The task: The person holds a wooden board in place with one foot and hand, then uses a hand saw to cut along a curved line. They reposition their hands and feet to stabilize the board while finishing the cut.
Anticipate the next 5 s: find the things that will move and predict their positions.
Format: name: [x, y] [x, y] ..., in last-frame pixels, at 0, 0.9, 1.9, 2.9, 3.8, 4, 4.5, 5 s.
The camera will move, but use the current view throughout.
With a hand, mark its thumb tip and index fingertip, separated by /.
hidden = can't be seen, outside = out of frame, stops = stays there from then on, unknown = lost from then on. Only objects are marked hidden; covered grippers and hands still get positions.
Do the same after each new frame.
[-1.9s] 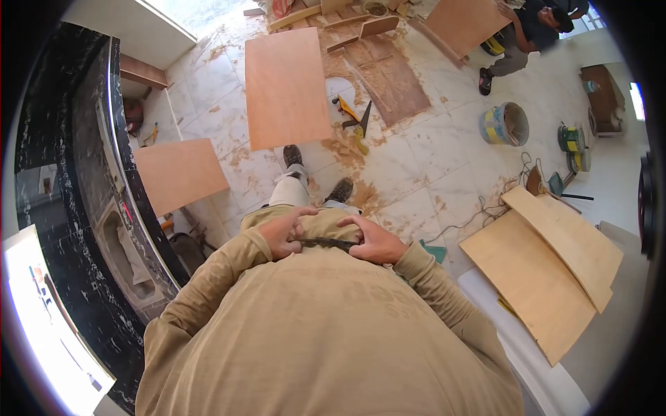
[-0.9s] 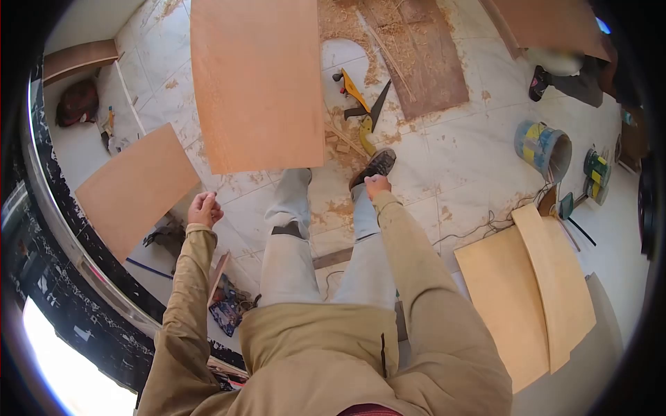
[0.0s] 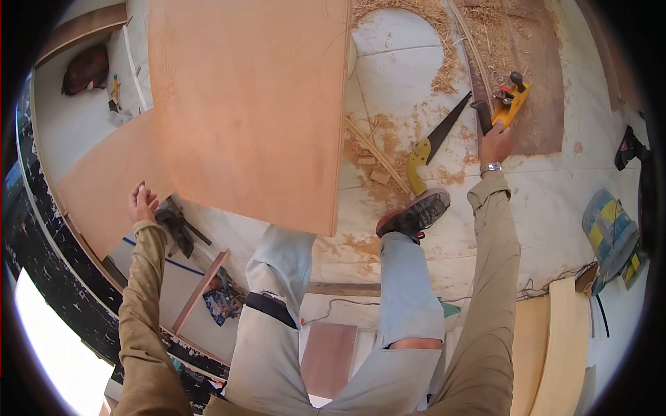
large reddish plywood board: [250, 99] [271, 107] [244, 77] [267, 77] [255, 22] [255, 22] [255, 22] [249, 43]
hand saw with yellow handle: [430, 146] [430, 143] [378, 141] [438, 86] [457, 41] outside outside [394, 51]
left hand: [140, 185]/[141, 181] [193, 156]/[199, 160] [183, 170]/[201, 163] outside unknown
right hand: [499, 119]/[500, 127] [405, 178]/[418, 169] [347, 206]/[366, 201] [402, 151]/[427, 148] [446, 104]/[470, 117] outside [372, 35]/[411, 25] [385, 97]/[408, 74]

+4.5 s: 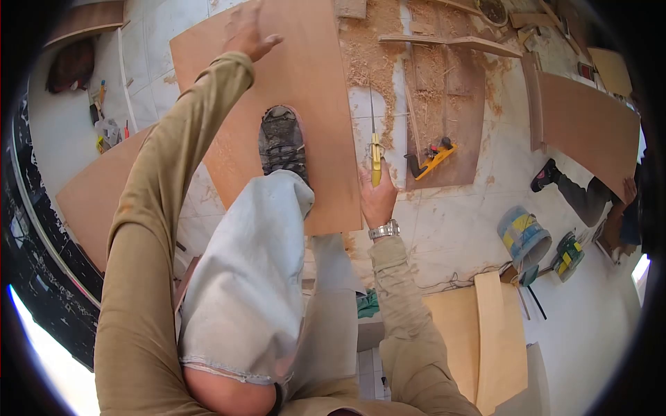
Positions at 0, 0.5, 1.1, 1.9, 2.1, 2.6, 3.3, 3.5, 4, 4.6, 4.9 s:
large reddish plywood board: [276, 102] [277, 123] [287, 125] [294, 114] [293, 114] [294, 113] [294, 112] [291, 112] [290, 112] [295, 111] [291, 114]
hand saw with yellow handle: [375, 140] [364, 153] [384, 136] [358, 74] [356, 58] [353, 50] [357, 78] [355, 74] [358, 89] [358, 87] [357, 95]
left hand: [279, 36]/outside [224, 141]/[208, 133] [303, 49]/[284, 16] [339, 30]/[313, 5] [342, 30]/[316, 7] [340, 29]/[313, 9] [340, 34]/[311, 7] [345, 35]/[318, 9] [346, 34]/[319, 9] [339, 34]/[309, 5] [340, 37]/[319, 5]
right hand: [361, 167]/[377, 156] [356, 179]/[369, 165] [378, 171]/[376, 159] [362, 102]/[352, 98] [363, 83]/[354, 100] [358, 73]/[347, 82] [361, 101]/[353, 95] [361, 99]/[352, 113] [364, 111]/[353, 127] [363, 111]/[356, 103] [364, 121]/[351, 135]

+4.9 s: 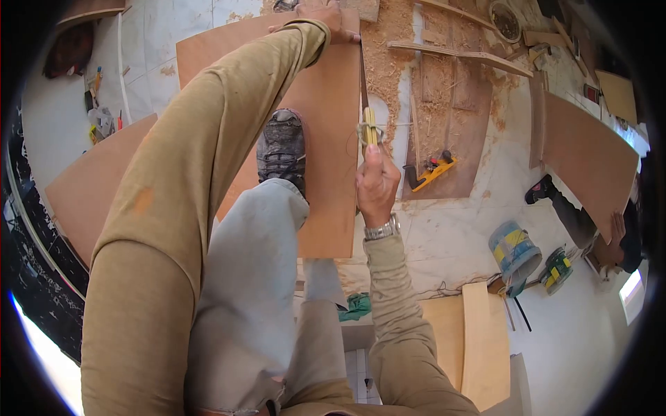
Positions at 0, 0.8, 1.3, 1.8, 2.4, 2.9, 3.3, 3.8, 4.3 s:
hand saw with yellow handle: [368, 111] [370, 113] [370, 104] [369, 63] [373, 113] [373, 83] [370, 71] [373, 118] [369, 86]
left hand: [351, 42]/[331, 4] [357, 43]/[339, 1] [362, 45]/[349, 1] stops
right hand: [373, 140]/[358, 153] [376, 139]/[363, 158] [376, 130]/[363, 150] [374, 96]/[360, 109] [378, 137]/[364, 154] [379, 110]/[362, 119] [374, 99]/[359, 111] [381, 138]/[364, 151] [377, 114]/[363, 131]

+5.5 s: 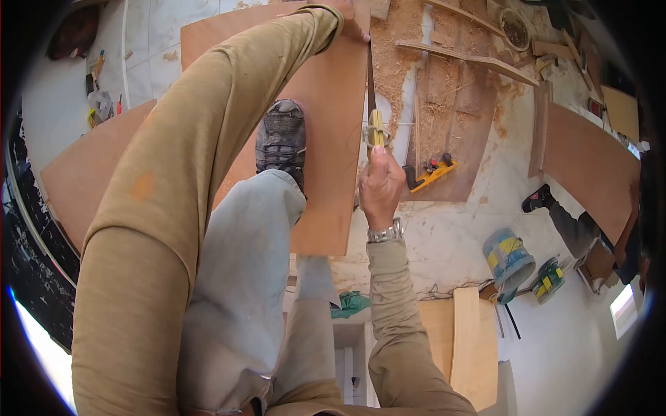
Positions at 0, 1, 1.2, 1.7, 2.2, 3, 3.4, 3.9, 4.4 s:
hand saw with yellow handle: [376, 114] [372, 72] [379, 75] [375, 92] [376, 79] [375, 112] [376, 99] [378, 130] [377, 114]
left hand: [359, 47]/outside [340, 59]/outside [338, 59]/outside [333, 65]/[342, 1] [336, 79]/[344, 4] [336, 80]/[346, 4] [330, 66]/[348, 3] [333, 73]/[349, 2] [336, 74]/[351, 6]
right hand: [379, 138]/[366, 160] [376, 94]/[364, 111] [382, 103]/[365, 117] [376, 122]/[361, 132] [376, 105]/[364, 123] [376, 141]/[365, 158] [379, 130]/[369, 152] [380, 153]/[368, 173] [380, 143]/[368, 160]

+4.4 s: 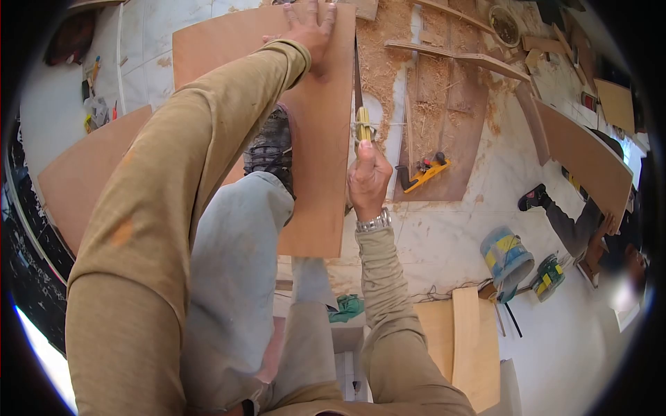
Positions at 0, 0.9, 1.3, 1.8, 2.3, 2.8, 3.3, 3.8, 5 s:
hand saw with yellow handle: [362, 111] [358, 87] [360, 78] [360, 82] [358, 106] [359, 114] [359, 107] [361, 104] [357, 119]
left hand: [322, 74]/[335, 7] [360, 44]/[342, 1] [358, 45]/[340, 2] [358, 44]/[342, 1] [353, 43]/[338, 1] unknown
right hand: [366, 140]/[354, 158] [363, 119]/[351, 137] [363, 110]/[353, 127] [363, 111]/[352, 129] [362, 133]/[353, 153] [361, 138]/[352, 131] [363, 134]/[350, 146] [365, 132]/[354, 132] [360, 127]/[352, 128]

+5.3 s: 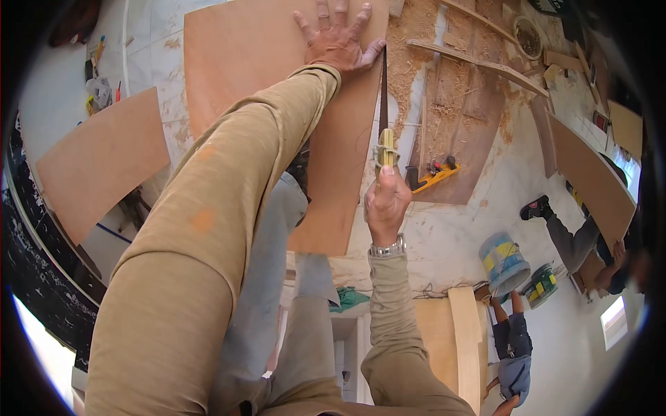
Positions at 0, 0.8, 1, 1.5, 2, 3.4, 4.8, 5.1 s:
large reddish plywood board: [298, 110] [294, 105] [293, 104] [281, 102] stops
hand saw with yellow handle: [386, 133] [387, 121] [392, 82] [402, 39] [386, 245] outside [452, 376] [448, 380]
left hand: [378, 43]/[364, 2] [376, 43]/[364, 2] [375, 47]/[363, 4] [375, 35]/[369, 5] [341, 103]/[346, 91] unknown
right hand: [389, 152]/[373, 166] [387, 148]/[375, 165] [391, 116]/[380, 136] [406, 63]/[389, 74] [380, 264]/[383, 256] outside/[438, 413] [441, 387]/[440, 368] [436, 388]/[431, 372]

